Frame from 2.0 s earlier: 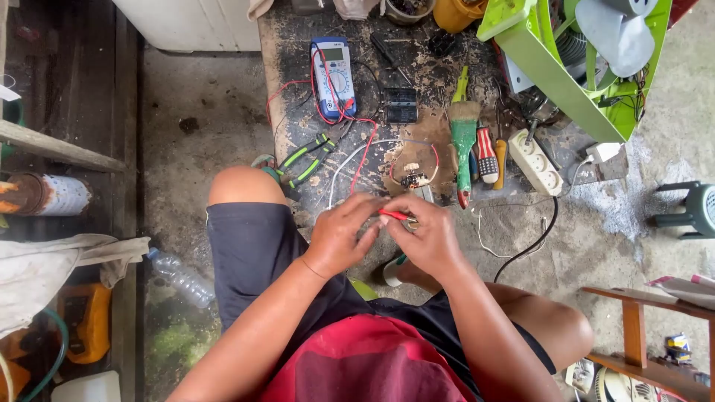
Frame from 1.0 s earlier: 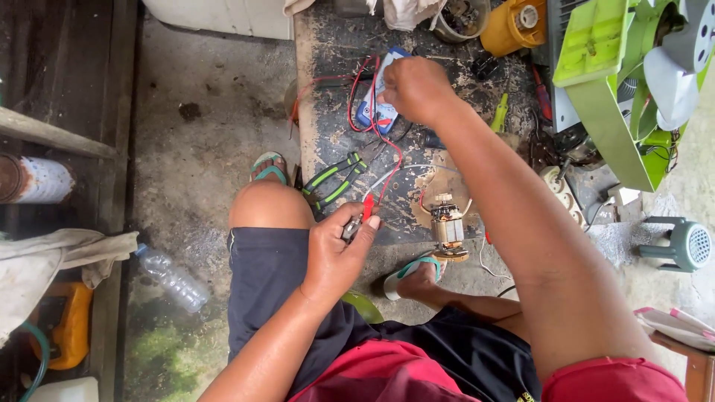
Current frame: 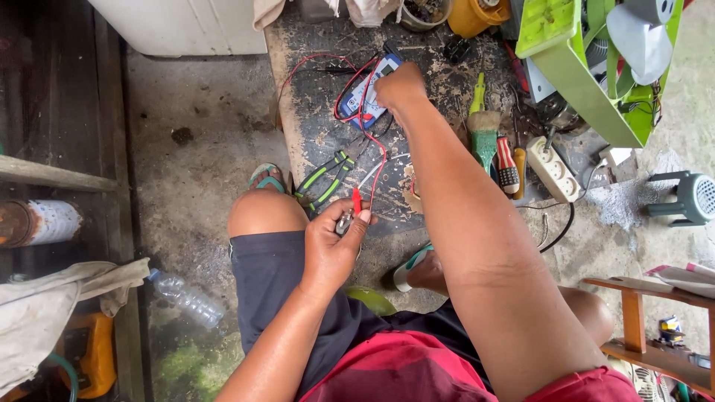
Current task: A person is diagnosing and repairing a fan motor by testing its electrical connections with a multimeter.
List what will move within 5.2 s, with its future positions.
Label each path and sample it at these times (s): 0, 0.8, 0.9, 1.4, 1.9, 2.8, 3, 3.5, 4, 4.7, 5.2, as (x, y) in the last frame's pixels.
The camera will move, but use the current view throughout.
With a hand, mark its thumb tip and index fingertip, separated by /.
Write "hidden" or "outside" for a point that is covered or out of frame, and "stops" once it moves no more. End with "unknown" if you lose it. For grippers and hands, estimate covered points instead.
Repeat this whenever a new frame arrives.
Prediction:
red test probe with lead: (357, 203) (360, 204) (362, 205) (369, 203) (371, 204) (374, 211) (373, 211) (366, 208) (370, 218) (380, 216) (366, 208)
small metal switch with wires: (343, 224) (347, 224) (348, 224) (356, 222) (358, 222) (360, 222) (359, 221) (349, 218) (352, 222) (361, 232) (353, 224)
left hand: (366, 213)/(369, 209) (371, 214)/(373, 208) (371, 213)/(375, 208) (380, 213)/(381, 209) (381, 213)/(383, 207) (378, 210)/(384, 198) (376, 209)/(381, 194) (364, 202)/(376, 197) (369, 206)/(374, 190) (383, 223)/(388, 212) (369, 212)/(379, 204)
right hand: (385, 96)/(399, 81) (376, 100)/(381, 92) (375, 100)/(381, 92) (376, 97)/(390, 93) (382, 99)/(391, 93) (457, 117)/(459, 104) (450, 116)/(452, 102) (505, 127)/(504, 118) (431, 92)/(427, 78) (378, 73)/(369, 68) (413, 111)/(409, 119)

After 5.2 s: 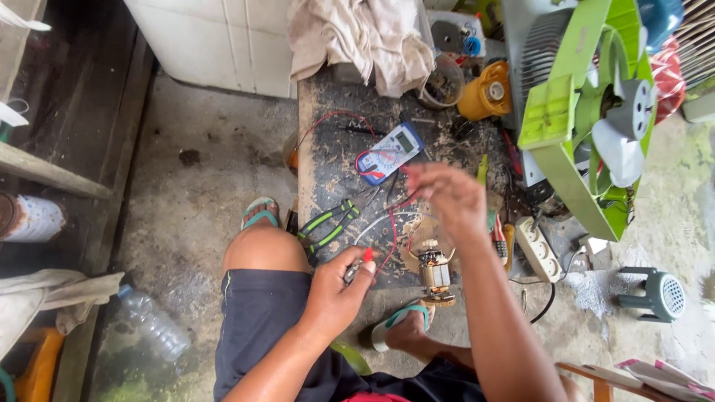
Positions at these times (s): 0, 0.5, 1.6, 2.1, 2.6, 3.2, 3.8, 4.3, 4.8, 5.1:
blue and white digital multimeter: (390, 153) (390, 153) (421, 137) (392, 154) (387, 146) (394, 138) stops
red test probe with lead: (368, 258) (361, 259) (384, 239) (399, 244) (398, 271) (390, 255) (339, 269) (371, 288) (381, 304) (389, 306)
black test probe with lead: (362, 131) (362, 131) (362, 131) (362, 131) (362, 131) (364, 166) (466, 186) (391, 298) (416, 319) (413, 318)
small metal switch with wires: (352, 271) (347, 260) (374, 236) (389, 241) hidden hidden (323, 263) (358, 291) (370, 294) (373, 303)
left hand: (370, 262)/(379, 256) (363, 249)/(371, 245) (391, 237)/(381, 200) (407, 247)/(394, 185) (419, 262)/(429, 249) (406, 247)/(413, 218) (345, 251)/(339, 222) (383, 289)/(382, 279) (388, 292)/(399, 282) (396, 300)/(407, 290)
right hand: (424, 177)/(421, 183) (408, 236)/(385, 213) (418, 168)/(420, 111) (397, 184)/(378, 128) (393, 164)/(374, 127) (370, 178)/(378, 175) (457, 202)/(455, 187) (384, 307)/(383, 294) (410, 319)/(409, 302) (413, 320)/(411, 305)

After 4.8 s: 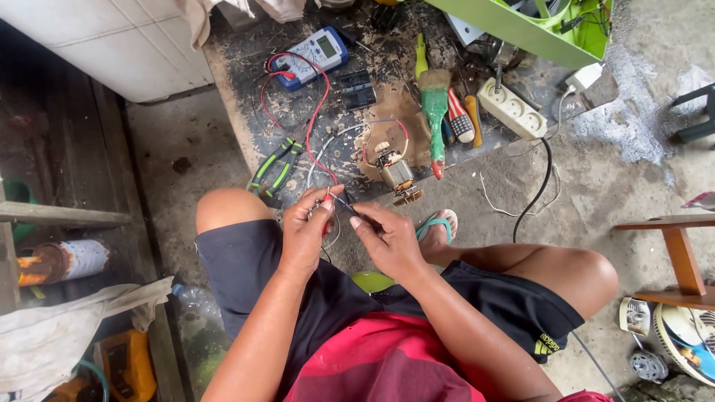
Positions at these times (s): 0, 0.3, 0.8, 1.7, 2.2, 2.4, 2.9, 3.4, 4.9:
red test probe with lead: (327, 214) (331, 212) (319, 214) (299, 217) (300, 220) (307, 223) (306, 227) (288, 223) hidden
black test probe with lead: (362, 216) (357, 211) (352, 205) (328, 188) (327, 191) (336, 197) (325, 198) (295, 191) (196, 174)
small metal switch with wires: (314, 209) (315, 214) (302, 211) (278, 202) (282, 202) (289, 206) (290, 205) (268, 203) (280, 192)
left hand: (331, 201)/(338, 189) (337, 205)/(343, 193) (321, 196)/(331, 195) (299, 188)/(309, 185) (303, 187)/(313, 187) (311, 191)/(318, 189) (314, 196)/(311, 195) (294, 188)/(291, 191) (304, 179)/(301, 190)
right hand: (356, 217)/(352, 203) (357, 216)/(352, 204) (354, 221)/(352, 209) (359, 215)/(354, 213) (359, 220)/(354, 216) (351, 223)/(345, 205) (346, 217)/(339, 209) (346, 215)/(339, 197) (302, 66)/(307, 55)

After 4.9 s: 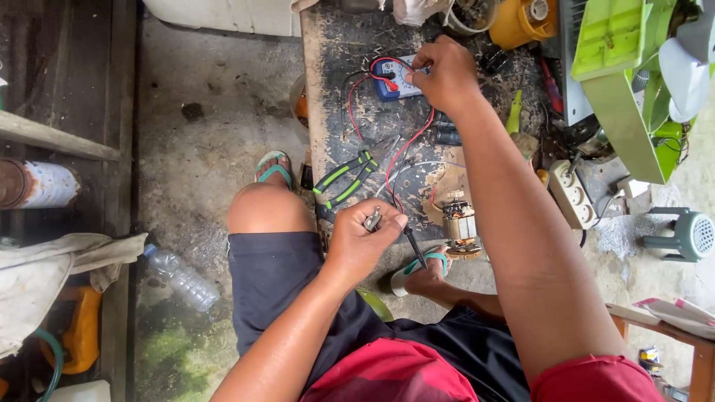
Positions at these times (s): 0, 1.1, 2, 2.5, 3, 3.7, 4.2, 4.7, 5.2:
black test probe with lead: (414, 246) (423, 248) (426, 239) (448, 243) (446, 221) (445, 218) (456, 219) (459, 210) (453, 221)
small metal switch with wires: (372, 221) (384, 224) (384, 216) (411, 235) (412, 195) (411, 189) (424, 190) (414, 187) (404, 185)
left hand: (404, 217)/(397, 227) (417, 222)/(408, 232) (416, 214)/(412, 220) (438, 236)/(438, 237) (437, 192)/(436, 195) (425, 194)/(428, 191) (452, 195)/(453, 189) (432, 184)/(451, 178) (427, 190)/(426, 184)
right hand: (405, 75)/(415, 67) (424, 76)/(407, 72) (424, 106)/(421, 74) (448, 256)/(460, 236) (441, 232)/(454, 206) (439, 219)/(442, 206) (447, 215)/(446, 205) (442, 207)/(444, 199) (432, 213)/(434, 202)

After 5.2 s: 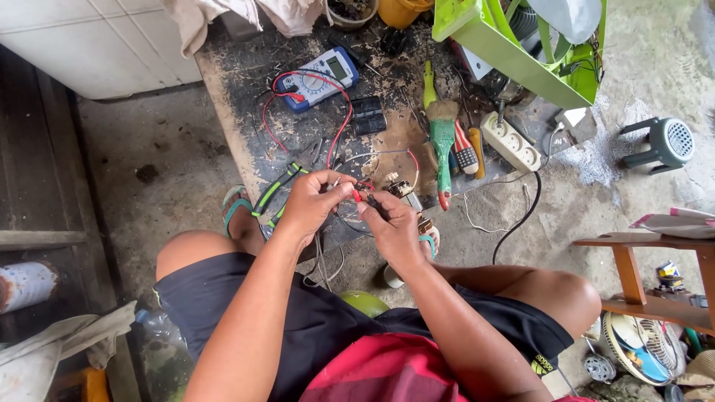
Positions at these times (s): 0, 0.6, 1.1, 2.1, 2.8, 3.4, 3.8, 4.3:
red test probe with lead: (359, 200) (357, 218) (373, 221) (371, 215) (374, 223) (374, 221) (370, 192) (371, 190)
black test probe with lead: (379, 207) (386, 200) (401, 181) (383, 197) stops
small metal switch with wires: (328, 186) (327, 188) (346, 193) (351, 195) (350, 194) (350, 194) (344, 183) (343, 186)
left hand: (350, 185)/(351, 179) (348, 190)/(347, 187) (367, 197)/(368, 196) (371, 202)/(367, 200) (365, 200)/(365, 199) (365, 198)/(365, 197) (368, 182)/(369, 177) (365, 179)/(370, 177)
right hand: (357, 205)/(356, 195) (377, 207)/(386, 188) (399, 192)/(401, 175) (382, 200)/(382, 192) (383, 201)/(383, 195) (391, 198)/(387, 183) (375, 201)/(376, 191) (374, 195)/(373, 187)

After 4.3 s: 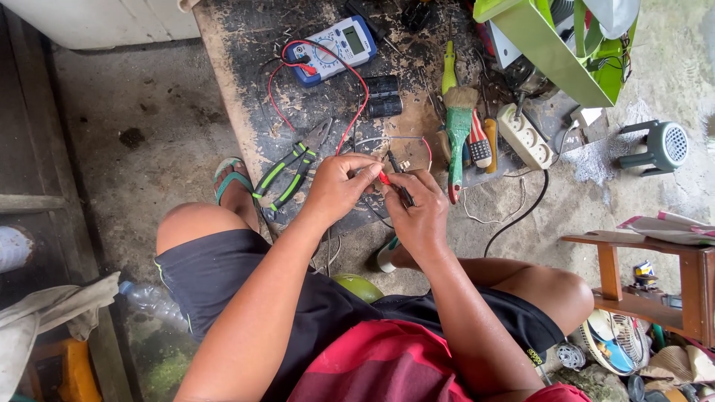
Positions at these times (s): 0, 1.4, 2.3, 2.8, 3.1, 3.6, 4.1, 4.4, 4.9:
red test probe with lead: (384, 180) (394, 193) (396, 194) (406, 192) (408, 192) (406, 195) (405, 196) (402, 197) (401, 191)
black test probe with lead: (401, 188) (445, 155) (444, 150) (448, 135) (431, 159) (413, 170) (411, 173) (409, 173) (439, 161)
left hand: (378, 167)/(383, 165) (376, 174)/(383, 173) (378, 172)/(385, 170) (386, 173)/(393, 173) (389, 172)/(397, 170) (386, 173)/(395, 173) (389, 176)/(397, 179) (389, 176)/(396, 182) (383, 170)/(392, 174)
right hand: (388, 185)/(388, 177) (445, 161)/(439, 149) (449, 162)/(442, 149) (462, 144)/(446, 136) (423, 161)/(413, 154) (405, 172)/(398, 167) (398, 174)/(393, 169) (398, 175)/(392, 169) (426, 162)/(415, 156)

